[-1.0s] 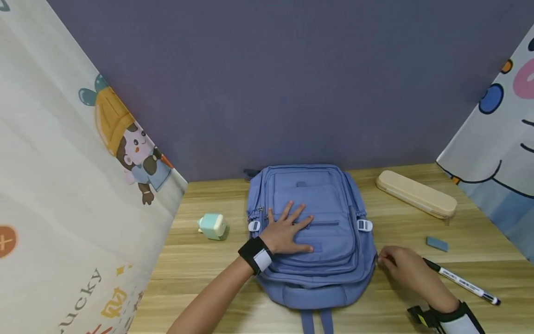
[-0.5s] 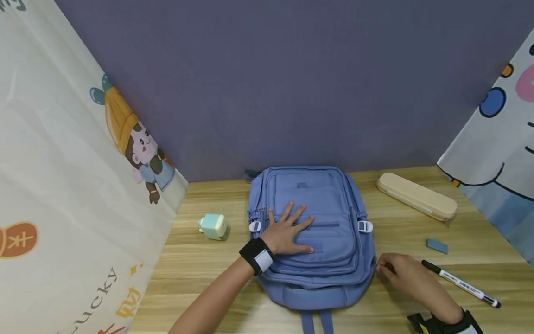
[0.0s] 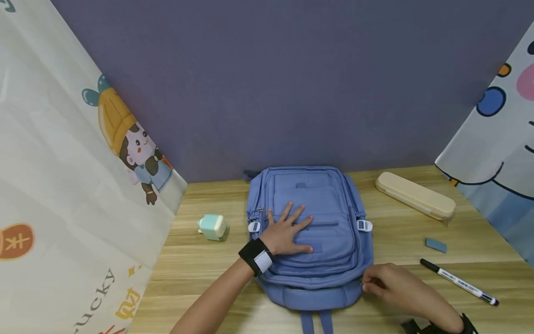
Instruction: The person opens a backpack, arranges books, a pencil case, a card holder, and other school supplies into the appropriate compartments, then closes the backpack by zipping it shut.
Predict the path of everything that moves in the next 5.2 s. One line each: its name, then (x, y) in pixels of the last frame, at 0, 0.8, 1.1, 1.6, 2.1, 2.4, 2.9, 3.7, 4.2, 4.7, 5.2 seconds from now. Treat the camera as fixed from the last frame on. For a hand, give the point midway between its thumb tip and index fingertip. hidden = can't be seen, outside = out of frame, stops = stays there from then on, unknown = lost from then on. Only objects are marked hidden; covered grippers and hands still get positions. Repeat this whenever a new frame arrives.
right hand: (369, 292) (351, 300) (350, 293) (354, 280) (354, 279) (355, 279) (356, 280) (347, 281) (294, 284) stops

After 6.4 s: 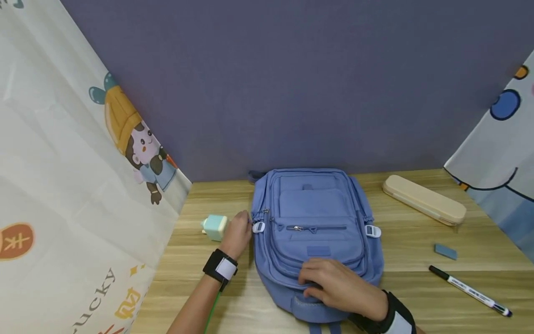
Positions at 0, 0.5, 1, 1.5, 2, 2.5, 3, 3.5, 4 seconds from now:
left hand: (251, 225) (251, 218) (269, 210) (270, 213) (267, 218) (268, 225) (267, 241) (267, 256) (267, 259)
right hand: (304, 297) (302, 292) (287, 225) (283, 216) stops

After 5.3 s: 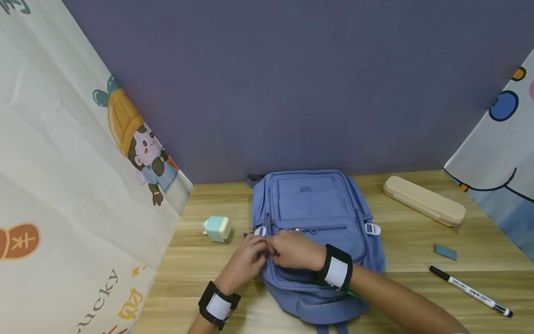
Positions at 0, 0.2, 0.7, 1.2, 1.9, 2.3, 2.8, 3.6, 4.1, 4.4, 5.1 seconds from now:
left hand: (269, 255) (273, 256) (272, 250) (272, 250) (277, 253) (275, 255) (272, 255) (289, 280) (284, 274) (285, 270) (306, 268)
right hand: (277, 259) (276, 256) (272, 251) (280, 263) (280, 260) (285, 269) (293, 282) (305, 286) (320, 284) (326, 280) (321, 276)

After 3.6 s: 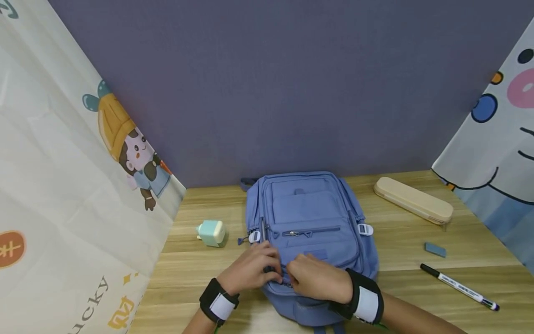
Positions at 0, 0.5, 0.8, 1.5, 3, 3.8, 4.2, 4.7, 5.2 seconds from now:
left hand: (284, 282) (279, 276) (280, 272) (300, 269) (293, 261) (293, 260) (294, 259) (296, 253) (298, 249)
right hand: (300, 287) (315, 285) (321, 281) (315, 277) (364, 268) (370, 250) (369, 242) (366, 237) (365, 239)

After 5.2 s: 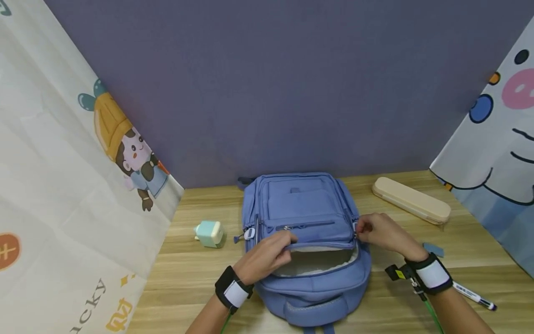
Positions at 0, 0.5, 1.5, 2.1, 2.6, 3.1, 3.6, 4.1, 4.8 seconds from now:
beige pencil case: (411, 200) (411, 200) (411, 200) (411, 200) (411, 200) (407, 198) (408, 198) (397, 177) (332, 239)
left hand: (296, 249) (293, 249) (290, 249) (282, 238) (284, 229) (285, 215) (284, 202) stops
right hand: (363, 239) (363, 240) (356, 213) (386, 196) (424, 205) (415, 200) (415, 200) (407, 181) (351, 243)

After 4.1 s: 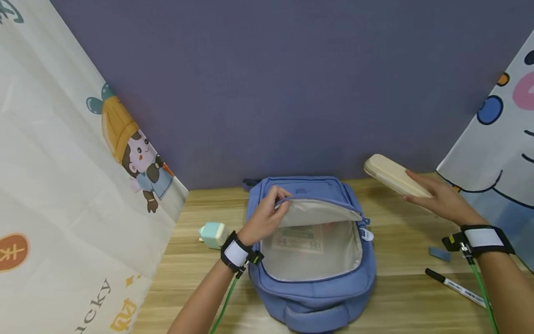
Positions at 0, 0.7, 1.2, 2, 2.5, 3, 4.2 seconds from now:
beige pencil case: (403, 180) (336, 242) (314, 240) (312, 220) hidden hidden hidden
left hand: (288, 204) (289, 200) (293, 200) (298, 208) (296, 210) (296, 210) (285, 232)
right hand: (413, 184) (355, 246) (321, 244) (308, 220) (313, 218) (318, 247) (328, 240)

